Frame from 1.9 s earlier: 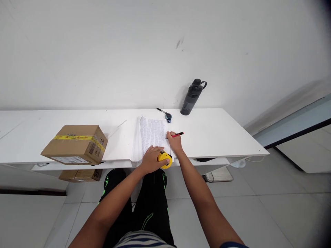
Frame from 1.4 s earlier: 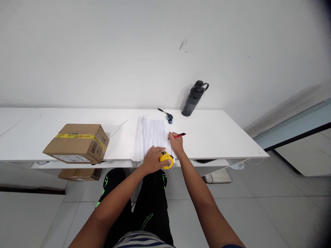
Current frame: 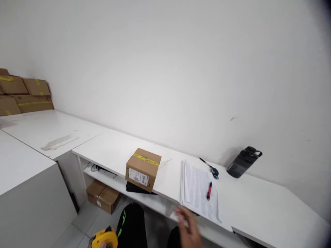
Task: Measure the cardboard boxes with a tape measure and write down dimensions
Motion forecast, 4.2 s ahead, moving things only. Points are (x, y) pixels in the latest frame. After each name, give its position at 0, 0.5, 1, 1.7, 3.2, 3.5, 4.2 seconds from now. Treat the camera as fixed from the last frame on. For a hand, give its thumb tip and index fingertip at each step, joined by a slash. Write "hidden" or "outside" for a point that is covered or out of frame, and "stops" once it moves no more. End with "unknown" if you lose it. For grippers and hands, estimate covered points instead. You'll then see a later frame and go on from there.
small cardboard box with yellow tape and white label: (143, 169) (143, 169) (143, 169) (143, 169) (143, 169) (146, 168) (139, 156)
yellow tape measure: (179, 208) (142, 194) (173, 182) (170, 165) (150, 173) (167, 169) (138, 142)
right hand: (180, 218)/(178, 208) (141, 204)/(143, 190) (173, 190)/(175, 176) (171, 170)/(171, 160) (147, 174)/(152, 162) (166, 173)/(173, 163) (134, 145)/(139, 135)

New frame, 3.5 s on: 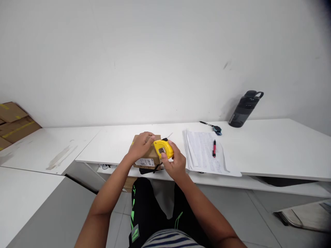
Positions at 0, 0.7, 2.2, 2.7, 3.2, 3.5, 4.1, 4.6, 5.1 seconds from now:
small cardboard box with yellow tape and white label: (146, 153) (135, 143) stops
yellow tape measure: (163, 149) (127, 133) (147, 129) (142, 131) (179, 187) (201, 180) (223, 169) (226, 171) (226, 172)
red and black pen: (214, 148) (214, 148) (214, 148) (214, 148) (214, 148) (214, 148) (208, 139) (231, 143) (232, 144)
left hand: (154, 138)/(155, 137) (112, 148)/(117, 149) (124, 144)/(122, 152) (119, 145)/(120, 154) (172, 180)/(173, 184) (209, 184)/(207, 177) (237, 178)/(225, 159) (238, 181)/(228, 162) (240, 182)/(229, 162)
right hand: (163, 153)/(167, 141) (123, 138)/(126, 125) (151, 134)/(146, 128) (144, 135)/(139, 130) (175, 193)/(180, 180) (209, 198)/(208, 172) (220, 140)/(216, 138) (223, 138)/(221, 146) (222, 140)/(220, 147)

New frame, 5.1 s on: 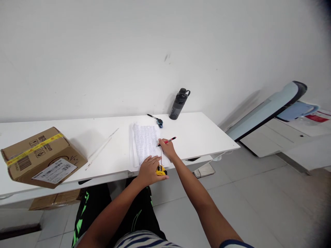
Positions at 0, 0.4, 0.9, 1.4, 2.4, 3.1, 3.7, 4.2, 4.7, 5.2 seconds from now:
yellow tape measure: (161, 171) (161, 171) (161, 172) (161, 171) (161, 172) (139, 197) (25, 199) (2, 175) (56, 138) (60, 138)
red and black pen: (167, 141) (167, 142) (168, 142) (169, 142) (170, 142) (153, 149) stops
left hand: (169, 180)/(164, 160) (169, 180)/(164, 163) (169, 180)/(163, 164) (169, 180)/(163, 163) (169, 179)/(163, 165) (146, 217)/(143, 186) outside/(14, 188) outside (1, 172)/(2, 179) (4, 173)/(5, 181)
right hand: (160, 139)/(159, 145) (160, 139)/(159, 146) (161, 140)/(161, 146) (161, 139)/(161, 146) (163, 137)/(162, 144) (160, 146)/(158, 140) (30, 205)/(50, 172) outside/(19, 150) (52, 145)/(66, 126) (57, 146)/(67, 128)

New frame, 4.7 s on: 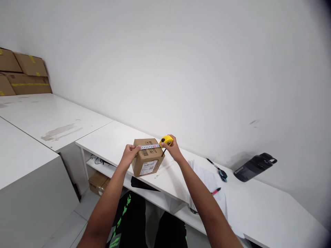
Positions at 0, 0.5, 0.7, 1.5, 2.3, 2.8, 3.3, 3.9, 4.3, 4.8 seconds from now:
yellow tape measure: (166, 141) (167, 142) (167, 142) (156, 164) (162, 140) (141, 142) (136, 144) (166, 149) (166, 149) (170, 151)
left hand: (141, 146)/(135, 148) (140, 147)/(134, 150) (140, 147)/(135, 151) (151, 133)/(148, 136) (139, 132)/(138, 139) (122, 147)/(122, 147) (135, 154)/(129, 147) stops
right hand: (162, 144)/(168, 135) (164, 146)/(169, 137) (163, 145)/(169, 138) (156, 164)/(163, 151) (158, 147)/(162, 137) (140, 145)/(141, 138) (134, 149)/(134, 143) (166, 155)/(165, 149) (167, 155)/(165, 148) (170, 157)/(169, 151)

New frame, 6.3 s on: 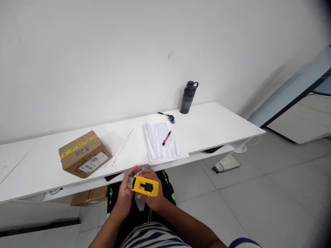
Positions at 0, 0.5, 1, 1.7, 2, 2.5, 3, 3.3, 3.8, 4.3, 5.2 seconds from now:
yellow tape measure: (144, 186) (153, 150) (159, 142) (159, 144) (160, 143) (160, 145) (160, 144) (161, 145) (160, 143) (160, 144) (142, 152)
red and black pen: (167, 138) (167, 138) (187, 137) (184, 134) (182, 135) (183, 136) (183, 136) (183, 136) (183, 136) (183, 134) (162, 139)
left hand: (124, 189)/(136, 168) (153, 149)/(151, 149) (162, 145)/(161, 139) (163, 146)/(162, 144) (162, 147)/(161, 145) (162, 147)/(161, 146) (162, 147)/(161, 147) (162, 148)/(162, 143) (165, 147)/(163, 144) (166, 146)/(164, 144) (151, 153)/(146, 147)
right hand: (135, 196)/(138, 176) (175, 135)/(170, 130) (177, 132)/(175, 135) (173, 134)/(176, 140) (172, 135)/(176, 141) (173, 136)/(175, 142) (174, 136)/(176, 142) (174, 137)/(177, 142) (174, 136)/(177, 142) (175, 136)/(179, 141) (183, 132)/(184, 125)

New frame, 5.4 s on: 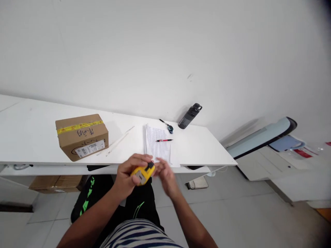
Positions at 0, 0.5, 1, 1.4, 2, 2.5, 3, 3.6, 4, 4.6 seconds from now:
small cardboard box with yellow tape and white label: (82, 137) (82, 137) (82, 137) (82, 137) (82, 137) (82, 137) (81, 147) (94, 144) (99, 148) (101, 144)
yellow tape measure: (143, 173) (84, 189) (66, 167) (105, 120) (107, 120) (87, 152) (92, 137) (93, 116) (87, 124) (78, 127)
left hand: (136, 178)/(146, 165) (64, 213)/(80, 182) (24, 199)/(47, 194) (42, 133)/(34, 146) (58, 137)/(53, 148) (80, 117)/(74, 125) (81, 119)/(78, 127) (62, 140)/(65, 143) (90, 137)/(72, 129) (89, 136)/(68, 127)
right hand: (165, 168)/(159, 156) (87, 200)/(91, 175) (69, 181)/(53, 156) (105, 125)/(105, 117) (108, 124)/(107, 118) (80, 157)/(81, 142) (87, 138)/(88, 129) (97, 108)/(93, 104) (85, 128)/(79, 114) (80, 131)/(69, 120)

